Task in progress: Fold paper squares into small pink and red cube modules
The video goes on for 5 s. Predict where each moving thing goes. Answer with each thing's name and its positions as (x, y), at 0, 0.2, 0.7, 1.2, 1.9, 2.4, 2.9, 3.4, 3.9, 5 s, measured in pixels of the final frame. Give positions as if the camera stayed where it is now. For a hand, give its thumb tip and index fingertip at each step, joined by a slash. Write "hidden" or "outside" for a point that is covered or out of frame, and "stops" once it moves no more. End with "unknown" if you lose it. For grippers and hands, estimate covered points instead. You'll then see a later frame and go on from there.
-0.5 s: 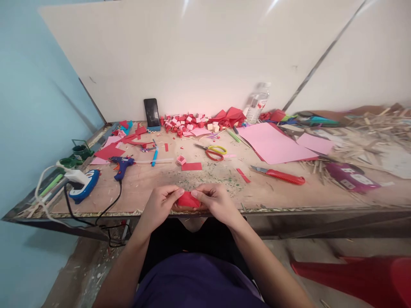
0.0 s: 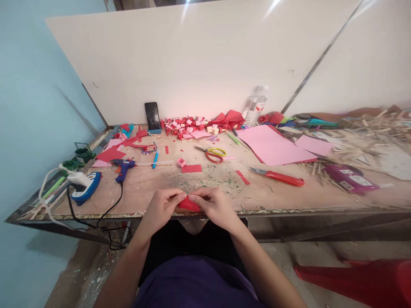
red folded paper: (189, 204) (189, 203) (191, 194) (188, 190) (185, 194) (186, 188) (187, 191) stops
left hand: (186, 193)/(188, 204) (186, 192)/(187, 201) (188, 194)/(186, 199) (184, 189)/(185, 195) (179, 185)/(181, 188) (184, 192)/(189, 191) (185, 193)/(192, 188) (185, 193)/(191, 193) (190, 194)/(188, 196) (185, 191)/(187, 193)
right hand: (190, 196)/(188, 204) (190, 194)/(189, 203) (195, 186)/(198, 200) (184, 196)/(181, 188) (186, 192)/(193, 207) (189, 189)/(191, 200) (189, 194)/(189, 198) (190, 193)/(191, 201) stops

